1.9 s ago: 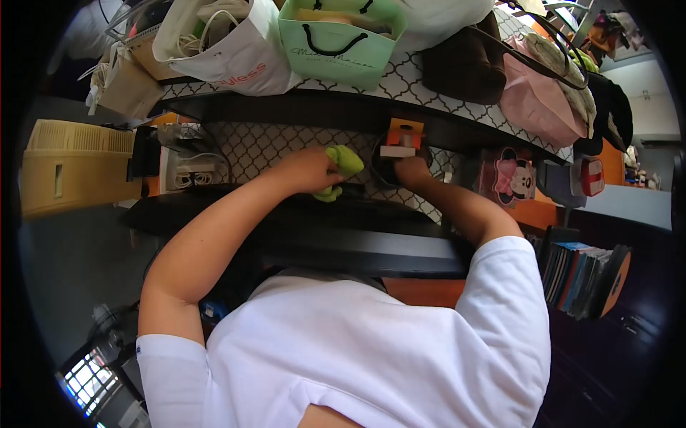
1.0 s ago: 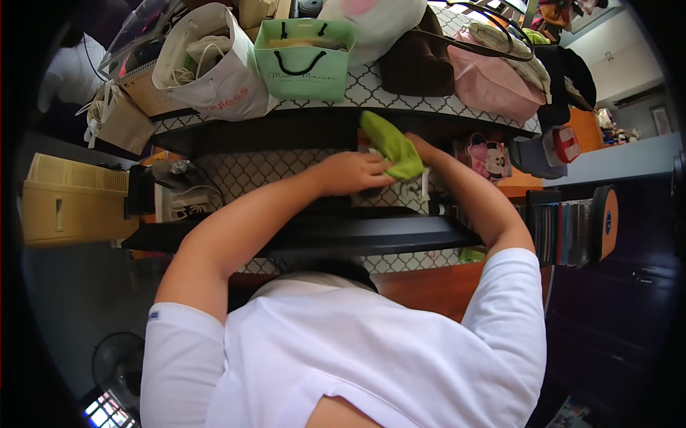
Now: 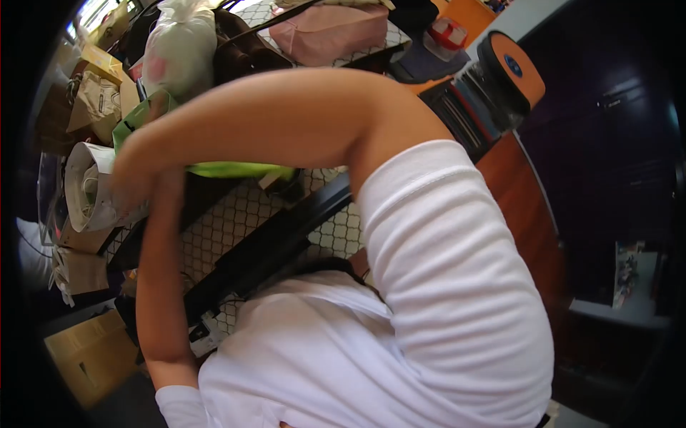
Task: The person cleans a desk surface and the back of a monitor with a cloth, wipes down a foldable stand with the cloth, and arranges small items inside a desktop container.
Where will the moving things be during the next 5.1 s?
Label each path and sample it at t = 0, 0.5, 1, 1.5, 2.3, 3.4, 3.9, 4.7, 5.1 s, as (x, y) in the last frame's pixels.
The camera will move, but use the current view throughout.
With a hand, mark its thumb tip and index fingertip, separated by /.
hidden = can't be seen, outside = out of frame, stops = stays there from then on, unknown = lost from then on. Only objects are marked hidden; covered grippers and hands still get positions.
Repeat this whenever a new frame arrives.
green cleaning cloth: (225, 169) hidden (163, 276) (165, 275) (171, 283) (216, 201) (214, 204) (215, 220) (232, 214)
gray paper bag with boxes: (284, 183) (284, 183) (284, 183) (271, 172) (233, 186) (207, 120) (203, 120) (252, 128) (291, 101)
left hand: (195, 134)/(192, 120) (59, 224)/(50, 198) (141, 269)/(137, 250) (152, 271)/(147, 258) (171, 280)/(163, 258) (203, 173)/(182, 156) (210, 173)/(177, 149) (221, 193)/(200, 154) (236, 198)/(216, 151)
right hand: (147, 202)/(148, 192) (110, 328)/(103, 320) (298, 149)/(292, 129) (277, 173)/(280, 155) (239, 133)/(227, 131) (261, 75)/(248, 72) (243, 75)/(232, 70) (310, 98)/(296, 86) (355, 95)/(341, 77)

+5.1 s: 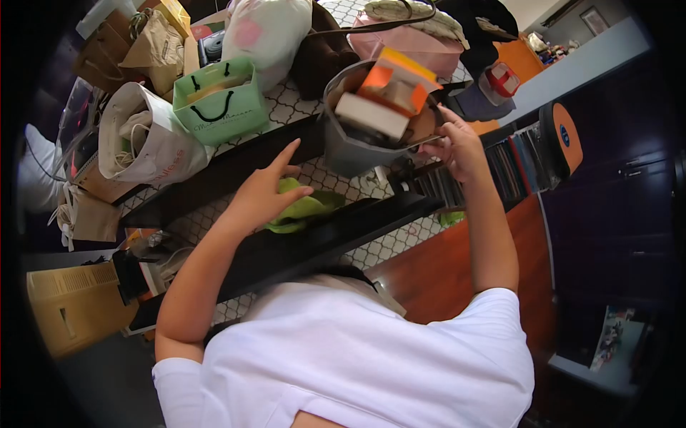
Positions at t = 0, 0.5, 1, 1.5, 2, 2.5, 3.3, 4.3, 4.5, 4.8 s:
green cleaning cloth: (300, 207) (265, 229) (253, 241) (214, 247) (201, 260) (202, 262) (202, 264) (268, 214) (228, 216) (190, 226)
gray paper bag with boxes: (381, 116) (509, 166) (489, 279) (469, 280) (384, 275) (317, 276) (292, 289) (223, 311) hidden hidden
left hand: (309, 192)/(296, 140) (262, 217)/(263, 199) (247, 228)/(250, 217) (201, 246)/(205, 238) (195, 257)/(196, 248) (198, 260)/(199, 250) (198, 261)/(198, 249) (161, 278)/(154, 267) (156, 278)/(150, 268) (157, 278)/(146, 266)
right hand: (440, 128)/(429, 107) (562, 216)/(558, 191) (539, 301)/(538, 279) (535, 280)/(522, 268) (422, 288)/(420, 267) (346, 301)/(345, 281) (312, 301)/(319, 289) (256, 199)/(244, 205) (235, 213)/(228, 215) (201, 225)/(193, 228)

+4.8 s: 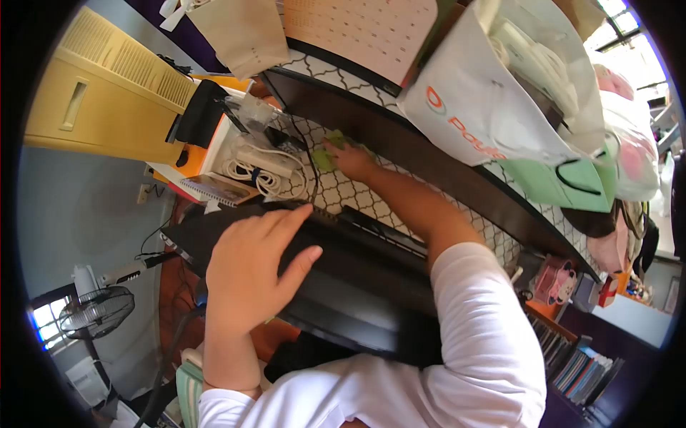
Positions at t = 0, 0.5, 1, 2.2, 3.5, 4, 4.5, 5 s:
green cleaning cloth: (330, 151) (417, 200) (404, 196) (427, 203) (376, 199) (404, 212) (414, 216) (402, 196)
left hand: (314, 252)/(303, 208) (324, 264)/(319, 215) (356, 193)/(395, 153) (345, 177)/(396, 139) (352, 186)/(383, 146) (347, 178)/(368, 143) (347, 180)/(366, 149) (373, 172)/(407, 150)
right hand: (344, 164)/(331, 156) (426, 225)/(422, 219) (409, 201)/(398, 192) (435, 211)/(429, 205) (356, 222)/(344, 213) (404, 218)/(393, 207) (412, 242)/(397, 235) (415, 207)/(406, 192)

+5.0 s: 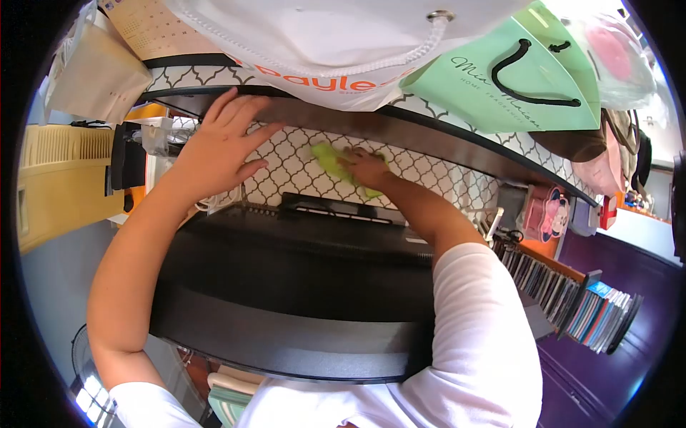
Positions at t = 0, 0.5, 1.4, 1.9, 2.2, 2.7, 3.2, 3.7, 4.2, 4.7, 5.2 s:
green cleaning cloth: (339, 165) (413, 171) (418, 180) (415, 196) (306, 153) (387, 192) (333, 164) (262, 182) (258, 197) (281, 182) (305, 168)
left hand: (256, 162)/(281, 123) (254, 154)/(282, 107) (249, 158)/(279, 112) (250, 158)/(280, 107) (251, 156)/(275, 109) (255, 157)/(280, 108) (252, 146)/(269, 102) (251, 140)/(262, 104) (248, 140)/(255, 112) (248, 143)/(255, 104) (250, 143)/(255, 106)
right hand: (357, 173)/(343, 158) (421, 174)/(419, 162) (428, 193)/(418, 175) (410, 198)/(400, 189) (328, 164)/(311, 151) (386, 198)/(381, 184) (343, 185)/(341, 180) (250, 163)/(245, 148) (243, 172)/(238, 161) (279, 151)/(275, 141) (318, 183)/(303, 175)

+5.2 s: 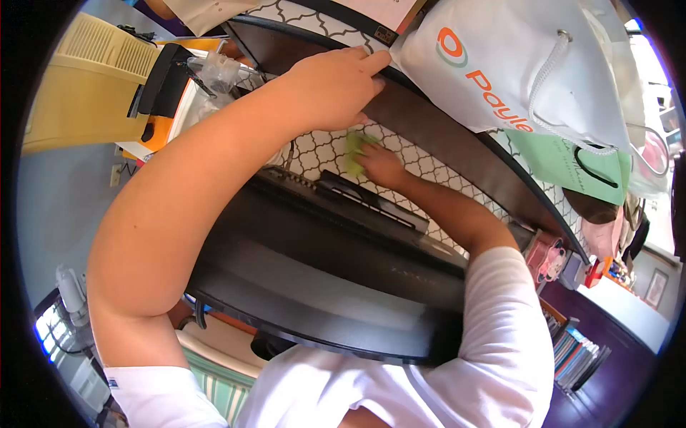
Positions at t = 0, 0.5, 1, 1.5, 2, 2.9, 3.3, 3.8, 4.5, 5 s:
green cleaning cloth: (358, 153) (391, 192) (402, 162) (456, 181) (467, 189) (477, 224) (463, 240) (491, 250) (491, 250) (461, 235)
white and pink foldable stand: (500, 253) (500, 253) (500, 253) (500, 253) (500, 253) (500, 253) (500, 253) (495, 254) (571, 272) (560, 256)
left hand: (358, 115)/(377, 82) (354, 118)/(374, 83) (354, 117)/(377, 84) (354, 115)/(381, 84) (355, 118)/(383, 86) (459, 170)/(510, 169) (455, 186)/(507, 169) (459, 201)/(500, 167) (550, 233)/(551, 200) (538, 200)/(532, 201)
right hand: (367, 172)/(355, 159) (400, 205)/(395, 201) (407, 179)/(400, 168) (465, 201)/(459, 190) (469, 208)/(467, 201) (475, 224)/(477, 223) (463, 254)/(460, 248) (486, 263)/(491, 244) (583, 225)/(562, 213) (451, 243)/(453, 223)

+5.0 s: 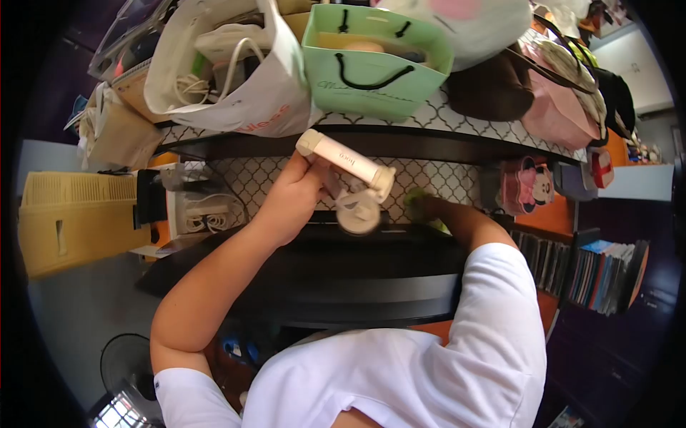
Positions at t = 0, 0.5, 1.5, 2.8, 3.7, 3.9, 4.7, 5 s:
green cleaning cloth: (422, 209) (457, 221) (521, 264) (521, 268) (485, 315) (558, 313) (549, 367) (528, 355)
white and pink foldable stand: (349, 184) (373, 293) (482, 426) hidden hidden hidden hidden hidden
left hand: (323, 152)/(335, 154) (356, 173)/(371, 167) (475, 265)/(457, 244) (529, 240)/(549, 218) (542, 274)/(532, 280) (504, 271)/(517, 279) (512, 272)/(497, 276) (507, 277)/(500, 289)
right hand: (414, 220)/(412, 202) (454, 207)/(453, 196) (562, 237)/(546, 221) (496, 268)/(529, 212) (478, 288)/(480, 269) (605, 314)/(599, 268) (629, 316)/(596, 258) (565, 312)/(576, 243)

